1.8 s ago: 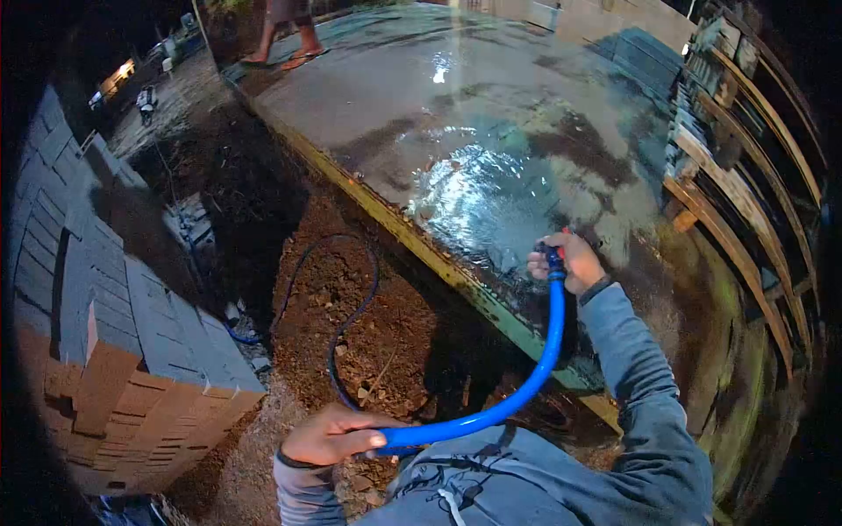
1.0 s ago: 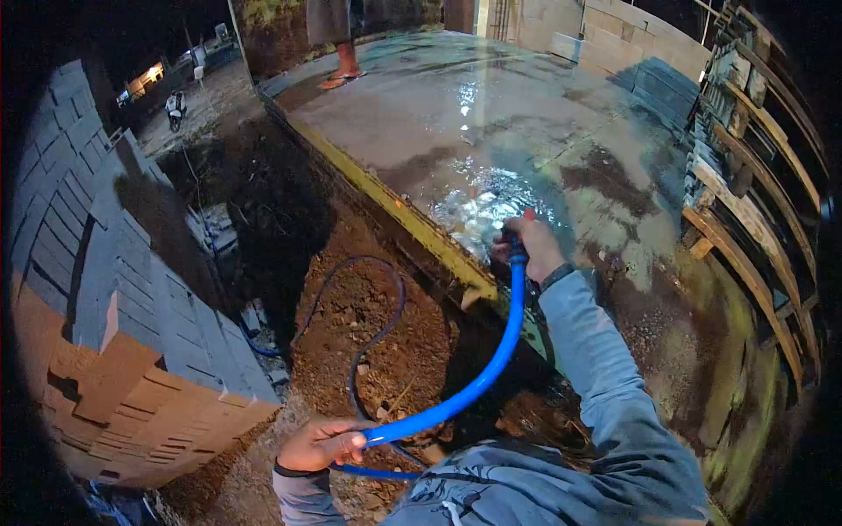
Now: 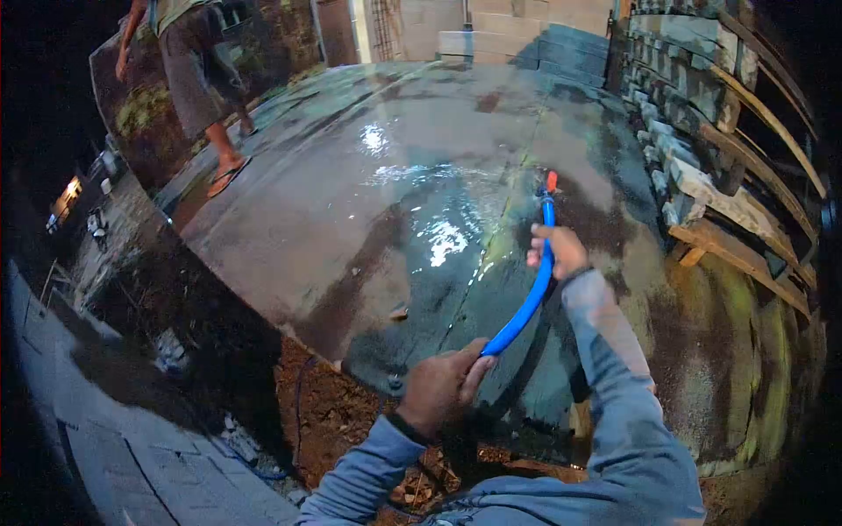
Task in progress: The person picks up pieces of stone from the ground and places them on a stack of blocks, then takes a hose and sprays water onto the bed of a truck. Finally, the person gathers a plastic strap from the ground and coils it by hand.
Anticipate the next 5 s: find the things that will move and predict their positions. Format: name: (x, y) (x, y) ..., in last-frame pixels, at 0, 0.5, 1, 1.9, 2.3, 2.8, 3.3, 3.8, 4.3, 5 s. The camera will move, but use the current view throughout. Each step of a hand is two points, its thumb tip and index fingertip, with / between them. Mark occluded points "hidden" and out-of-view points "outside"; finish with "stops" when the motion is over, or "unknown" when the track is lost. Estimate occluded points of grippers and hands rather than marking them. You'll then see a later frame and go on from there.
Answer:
blue water hose: (530, 305) (537, 286) (549, 285) (559, 255) (555, 262) (542, 272) (544, 299) (611, 364) (446, 424) (323, 434)
left hand: (489, 361)/(486, 343) (468, 402)/(459, 393) (450, 377)/(446, 354) (535, 334)/(520, 316) (533, 354)/(519, 337) (512, 397)/(503, 371) (496, 443)/(492, 412) (482, 518)/(492, 488) outside outside
right hand: (538, 225)/(538, 234) (589, 188)/(583, 197) (575, 207)/(578, 212) (537, 189)/(539, 191) (521, 193)/(520, 191) (492, 215)/(481, 206) (486, 247)/(469, 235) (586, 294)/(574, 264) (480, 302)/(485, 306) (310, 316)/(307, 303)

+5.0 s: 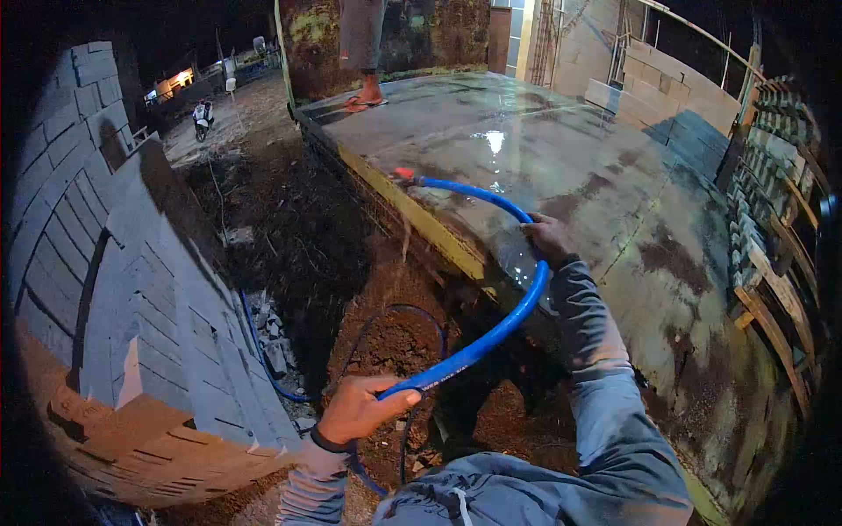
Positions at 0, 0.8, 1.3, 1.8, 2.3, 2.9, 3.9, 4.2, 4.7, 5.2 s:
blue water hose: (529, 302) (585, 224) (534, 171) (501, 163) (451, 170) (390, 196) (470, 154) (460, 130) (431, 126) (390, 137)
left hand: (414, 398)/(410, 400) (522, 193)/(510, 202) (495, 152)/(483, 160) (455, 161)/(446, 167) (363, 175)/(366, 184) (280, 217)/(289, 217) (393, 127)/(389, 138) (397, 105)/(392, 115) (369, 122)/(365, 133) (315, 147)/(315, 156)
right hand: (523, 227)/(519, 220) (611, 217)/(612, 221) (547, 158)/(547, 162) (502, 148)/(503, 155) (460, 167)/(460, 166) (416, 183)/(420, 180) (513, 158)/(519, 163) (492, 136)/(496, 140) (452, 131)/(453, 134) (410, 142)/(412, 138)

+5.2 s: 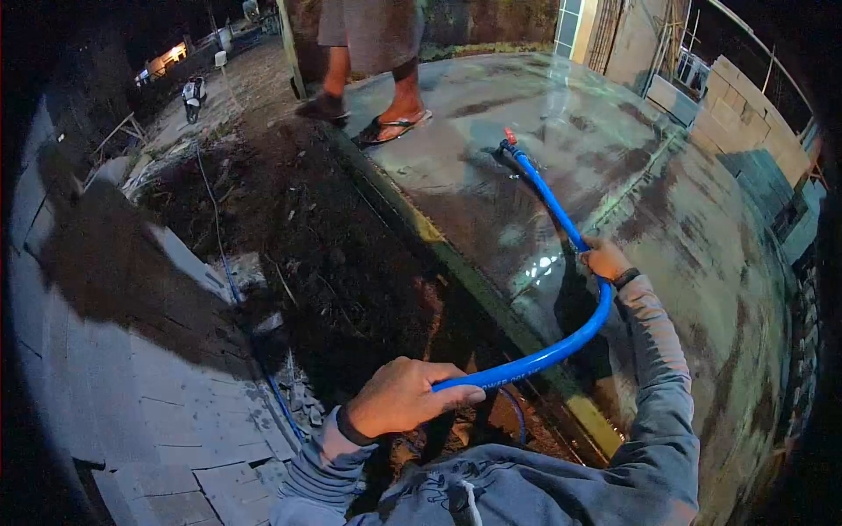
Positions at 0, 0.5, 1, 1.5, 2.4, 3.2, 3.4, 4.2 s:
blue water hose: (603, 310) (553, 388) (608, 341) (587, 209) (533, 171) (453, 233) (430, 243) (415, 276)
left hand: (476, 400)/(460, 392) (375, 468)/(379, 452) (465, 385)/(452, 374) (511, 205)/(495, 219) (447, 187)/(439, 206) (312, 257)/(317, 272) (290, 265)/(296, 282) (271, 294)/(284, 302)
right hand: (583, 257)/(579, 240) (557, 304)/(560, 282) (637, 289)/(638, 288) (609, 190)/(613, 195) (537, 152)/(537, 146) (481, 203)/(489, 189) (460, 205)/(469, 190) (448, 230)/(459, 213)

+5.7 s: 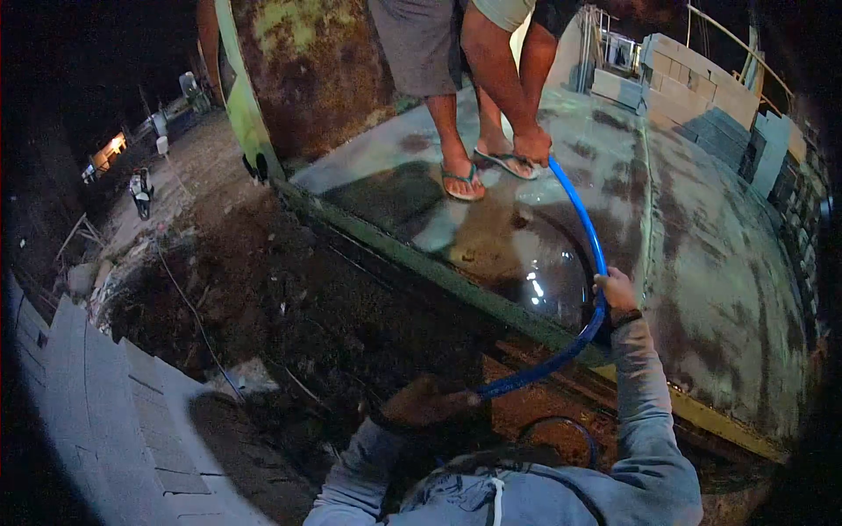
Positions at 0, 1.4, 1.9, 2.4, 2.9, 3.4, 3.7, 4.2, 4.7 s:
blue water hose: (596, 320) (608, 213) (594, 212) (613, 226) (607, 258) (596, 272) (599, 269) (617, 244) (609, 225)
left hand: (468, 397)/(464, 403) (512, 344)/(500, 356) (523, 335)/(513, 346) (524, 342)/(516, 350) (498, 363)/(504, 366) (494, 387)/(497, 387) (507, 381)/(508, 381) (535, 364)/(533, 359) (542, 350)/(539, 355)
right hand: (597, 277)/(597, 273) (551, 219)/(557, 214) (505, 218)/(520, 199) unknown

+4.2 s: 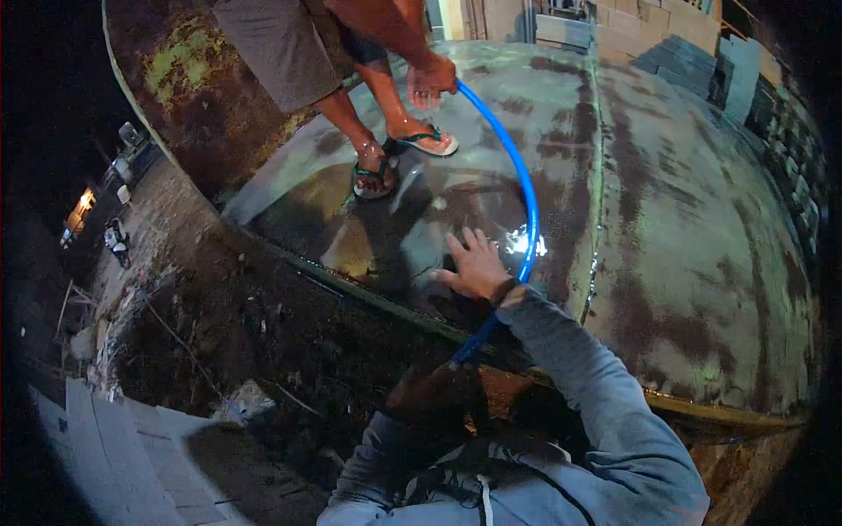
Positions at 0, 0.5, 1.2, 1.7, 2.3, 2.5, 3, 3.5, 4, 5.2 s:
blue water hose: (533, 230) (521, 206) (555, 280) (545, 286) (555, 277) (548, 276) (536, 263) (541, 238) (245, 409) (245, 409)
left hand: (449, 382)/(452, 373) (456, 366)/(461, 367) (429, 298)/(432, 290) (447, 271)/(436, 242) (441, 273)/(437, 247) (445, 278)/(434, 249) (438, 271)/(432, 248) (411, 250)/(395, 227) (401, 245)/(384, 224) (460, 365)/(457, 376)
right hand: (439, 273)/(452, 235) (431, 309)/(429, 260) (475, 356)/(465, 324) (469, 368)/(452, 328) (472, 367)/(455, 330) (474, 363)/(454, 329) (472, 341)/(449, 327) (473, 338)/(447, 322) (477, 341)/(454, 323) (580, 367)/(599, 344)

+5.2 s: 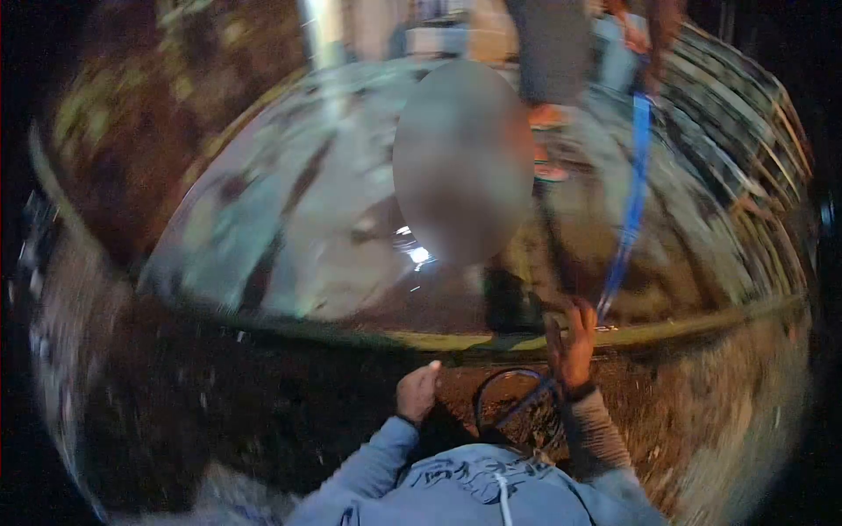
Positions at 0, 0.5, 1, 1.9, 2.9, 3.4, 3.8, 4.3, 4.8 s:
left hand: (436, 368)/(436, 379) (356, 412)/(349, 409) (332, 463)/(347, 475) (262, 485)/(266, 492) (181, 488)/(186, 491) (168, 473)/(173, 476) (124, 443)/(129, 446) (108, 444)/(111, 448) (114, 445)/(115, 444)
right hand: (554, 322)/(563, 297) (487, 333)/(488, 309) (479, 338)/(478, 317) (224, 377)/(226, 365) (151, 399)/(151, 384) (162, 383)/(164, 376) (101, 380)/(106, 375) (115, 373)/(120, 370) (108, 376)/(112, 376)

